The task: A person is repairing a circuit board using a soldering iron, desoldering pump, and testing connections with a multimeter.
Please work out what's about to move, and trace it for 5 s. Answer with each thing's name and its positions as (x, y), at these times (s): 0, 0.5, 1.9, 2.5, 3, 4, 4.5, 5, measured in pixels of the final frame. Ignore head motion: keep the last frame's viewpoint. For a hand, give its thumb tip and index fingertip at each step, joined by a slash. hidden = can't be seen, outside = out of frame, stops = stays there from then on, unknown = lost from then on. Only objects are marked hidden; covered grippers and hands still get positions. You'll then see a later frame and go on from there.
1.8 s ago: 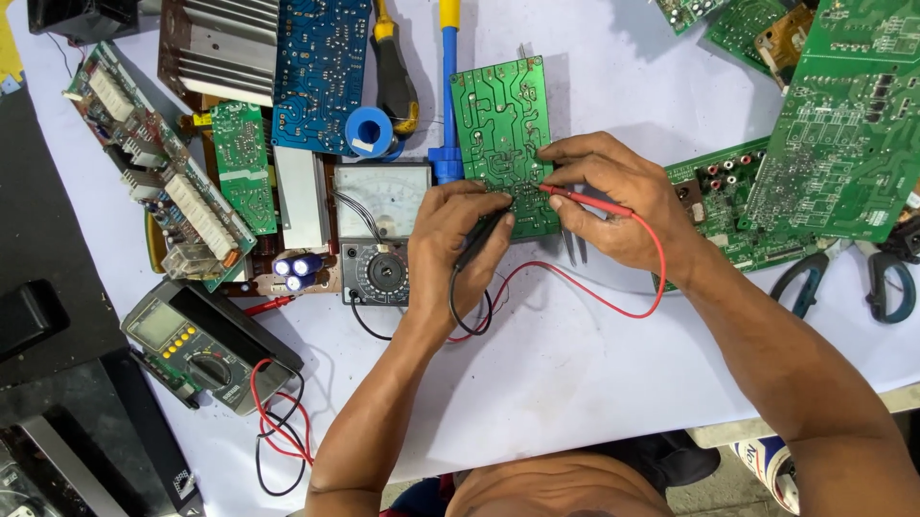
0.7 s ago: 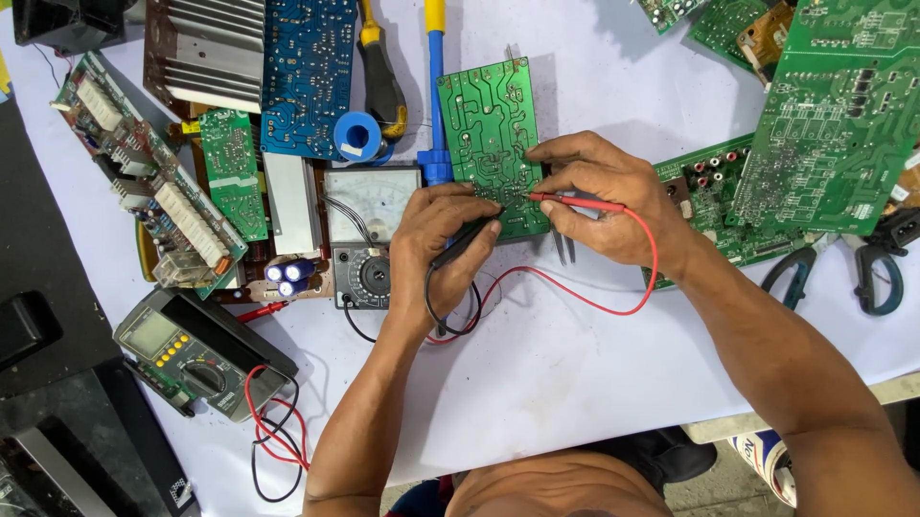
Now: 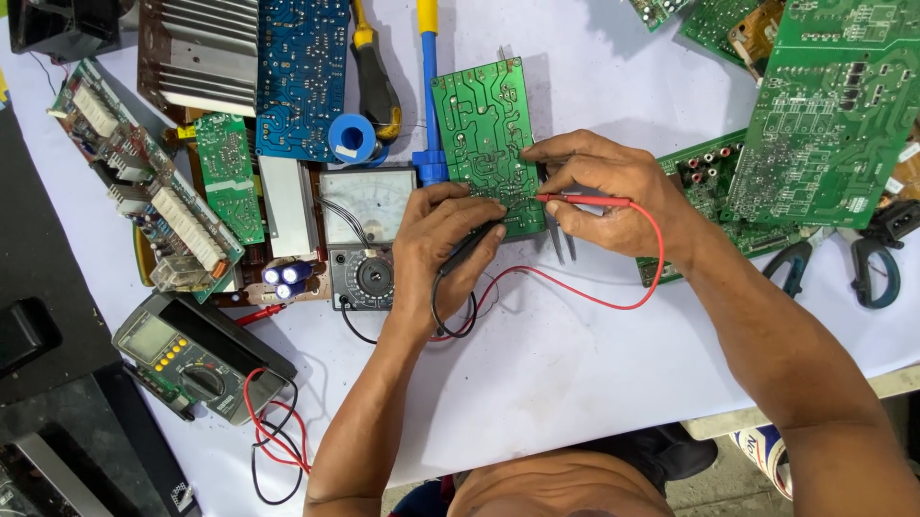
red multimeter test probe: (586, 200) (589, 197) (578, 194) (578, 192) (574, 191) (562, 201) stops
black multimeter test probe: (464, 248) (472, 246) (470, 239) (460, 235) (470, 226) (455, 240) stops
left hand: (500, 226)/(503, 212) (505, 225)/(509, 213) (502, 214)/(500, 199) (496, 208)/(494, 193) (503, 200)/(502, 183) (493, 210)/(491, 196) stops
right hand: (549, 205)/(545, 194) (550, 205)/(546, 194) (543, 193)/(537, 182) (541, 190)/(535, 179) (535, 187)/(531, 175) (532, 195)/(525, 182) (535, 202)/(529, 191) (536, 202)/(529, 190)

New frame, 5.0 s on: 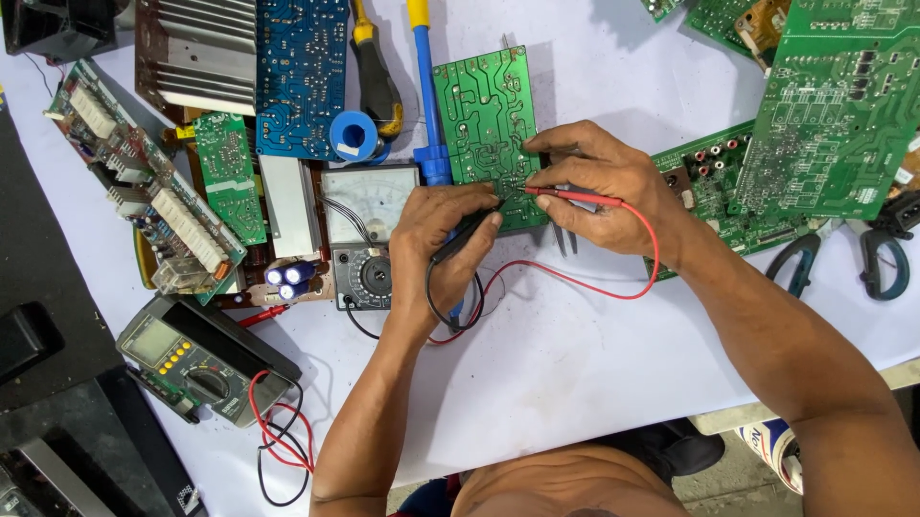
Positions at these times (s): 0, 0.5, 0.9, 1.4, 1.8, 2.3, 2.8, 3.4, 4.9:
red multimeter test probe: (575, 195) (569, 201) (561, 205) (561, 205) (558, 211) (555, 204) (553, 206) (564, 207) (544, 218)
black multimeter test probe: (459, 237) (454, 241) (448, 236) (445, 236) (437, 235) stops
left hand: (499, 213)/(497, 198) (498, 217)/(497, 203) (486, 209)/(487, 198) (482, 209)/(482, 196) (474, 207)/(474, 193) stops
right hand: (541, 199)/(535, 187) (536, 203)/(530, 189) (530, 201)/(522, 186) (528, 200)/(520, 185) (527, 203)/(521, 192) (522, 199)/(514, 185) (521, 202)/(515, 188) (527, 203)/(522, 191) (509, 205)/(504, 191)

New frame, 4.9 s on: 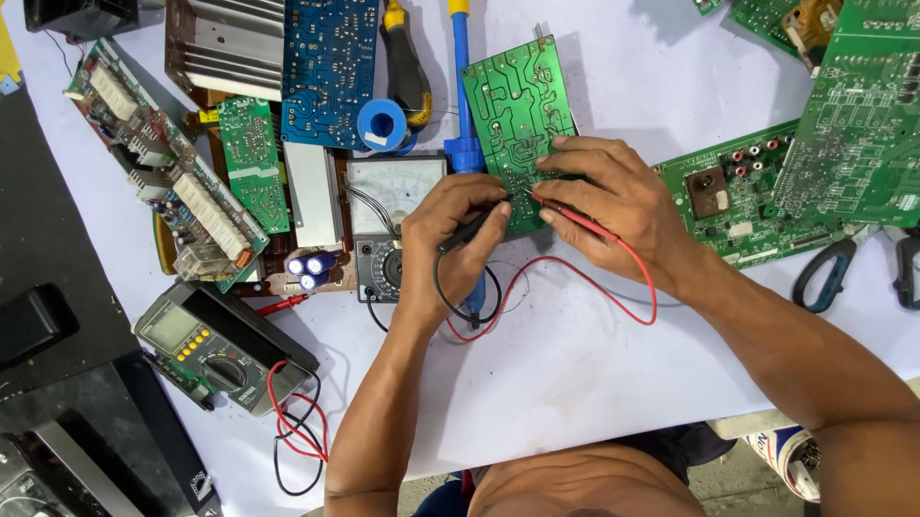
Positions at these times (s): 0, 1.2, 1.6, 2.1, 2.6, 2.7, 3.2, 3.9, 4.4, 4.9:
red multimeter test probe: (578, 218) (588, 218) (582, 209) (594, 213) (585, 218) (591, 219) (588, 216) (590, 213) (578, 228) (667, 167)
black multimeter test probe: (464, 233) (460, 231) (463, 231) (463, 232) (468, 236) (468, 236) (471, 237) (471, 232) (476, 234) (371, 222)
left hand: (505, 204)/(506, 191) (498, 196)/(500, 185) (503, 195)/(502, 183) (506, 199)/(508, 188) (510, 205)/(508, 193) (511, 205)/(509, 193) (513, 208)/(514, 193) (512, 205)/(510, 189) (516, 213)/(510, 197) (417, 179)/(418, 166)
right hand: (541, 205)/(537, 190) (541, 204)/(537, 191) (537, 192)/(537, 184) (544, 195)/(541, 187) (549, 196)/(546, 189) (548, 198)/(544, 191) (547, 199)/(545, 192) (550, 195)/(544, 184) (545, 206)/(541, 192) (618, 140)/(615, 116)

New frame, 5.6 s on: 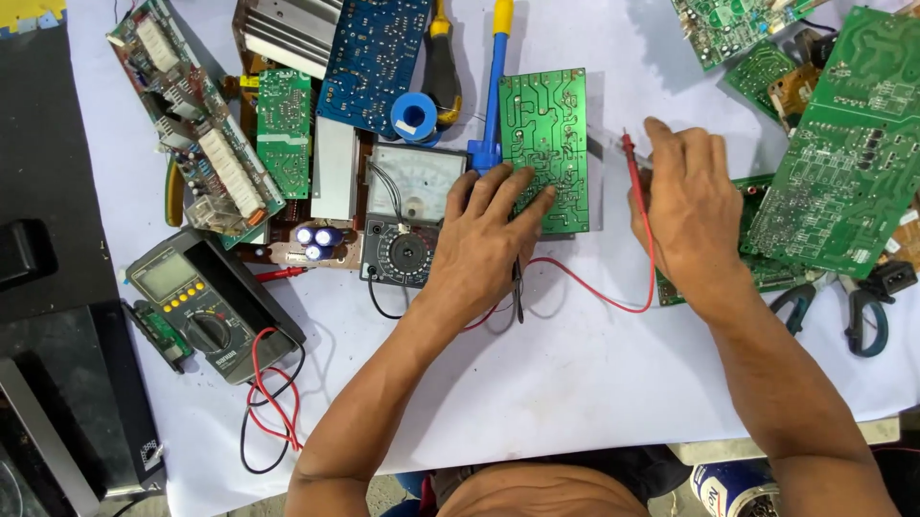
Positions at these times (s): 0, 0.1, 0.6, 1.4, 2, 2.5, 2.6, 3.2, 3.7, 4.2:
long metal tweezers: (604, 152) (633, 125) (639, 80) (691, 245) (692, 240) (695, 233) (714, 224) (680, 235) (667, 238) (662, 239)
left hand: (532, 222)/(549, 193) (527, 223)/(546, 191) (528, 225)/(536, 192) (564, 249)/(576, 219) stops
right hand: (653, 175)/(653, 123) (694, 147)/(673, 113) (697, 157)/(703, 134) (578, 203)/(578, 186) (586, 192)/(586, 187) (586, 192)/(587, 186) (586, 193)/(585, 185) (582, 185)/(583, 174) (571, 196)/(569, 184) (568, 196)/(567, 178)

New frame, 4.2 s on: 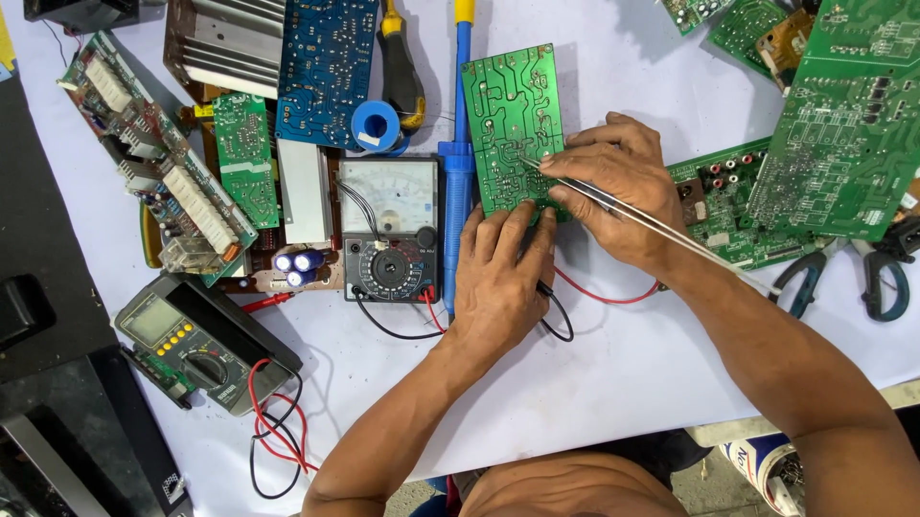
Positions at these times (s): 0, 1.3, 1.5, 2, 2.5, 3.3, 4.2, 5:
small green rectangular circuit board: (516, 136) (518, 136) (523, 137) (521, 142) (521, 138) (521, 137) (544, 139) (534, 136)
long metal tweezers: (653, 225) (694, 230) (704, 216) (703, 226) (711, 215) (726, 205) (706, 218) (729, 198)
left hand: (545, 244)/(553, 212) (534, 278)/(558, 214) (501, 313)/(549, 198) (516, 224)/(481, 173) (538, 224)/(500, 180) (536, 223)/(501, 177) (510, 217)/(496, 170) (530, 223)/(498, 182)
right hand: (546, 192)/(542, 172) (565, 184)/(562, 178) (574, 183)/(573, 181) (574, 186)/(575, 186) (585, 186)/(580, 185) (585, 182)/(578, 180) (575, 195)/(569, 186) (581, 186)/(576, 181)

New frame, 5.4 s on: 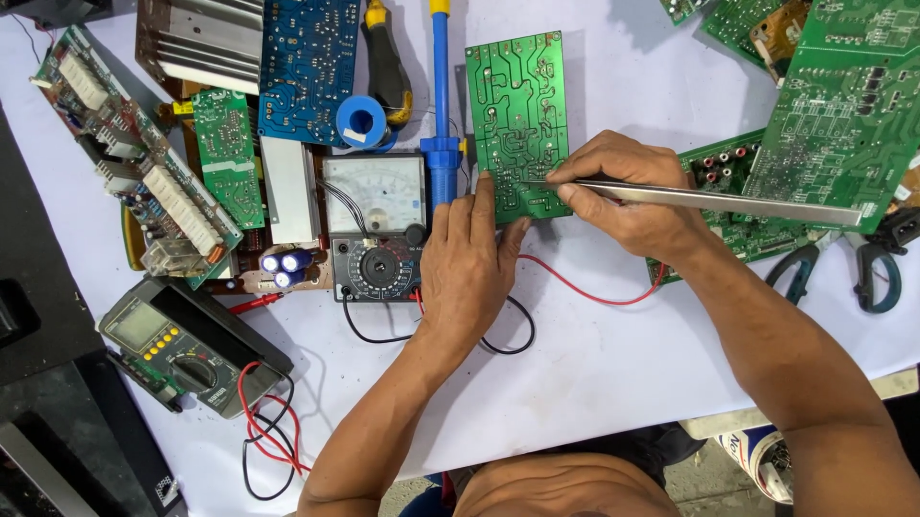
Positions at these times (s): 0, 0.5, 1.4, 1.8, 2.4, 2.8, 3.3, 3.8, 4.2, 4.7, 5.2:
small green rectangular circuit board: (519, 128) (518, 128) (513, 128) (513, 129) (511, 127) (509, 129) (526, 140) (521, 147) (524, 137) (523, 137) (531, 137)
long metal tweezers: (696, 200) (697, 199) (672, 205) (675, 208) (673, 202) (674, 210) (681, 197) (675, 198) (682, 192) stops
left hand: (524, 217)/(487, 176) (525, 217)/(488, 176) (525, 213)/(465, 156) (525, 215)/(466, 157) (526, 215)/(468, 155) (525, 220)/(490, 176) (515, 228)/(476, 173) (508, 236)/(474, 180) (508, 233)/(478, 191) stops
right hand: (558, 184)/(553, 176) (556, 186)/(551, 176) (544, 195)/(535, 180) (543, 200)/(534, 191) (551, 189)/(542, 173) (550, 190)/(544, 179) (551, 183)/(546, 172) (546, 194)/(540, 178) (561, 175)/(554, 161) (553, 183)/(549, 170) (566, 165)/(560, 152)

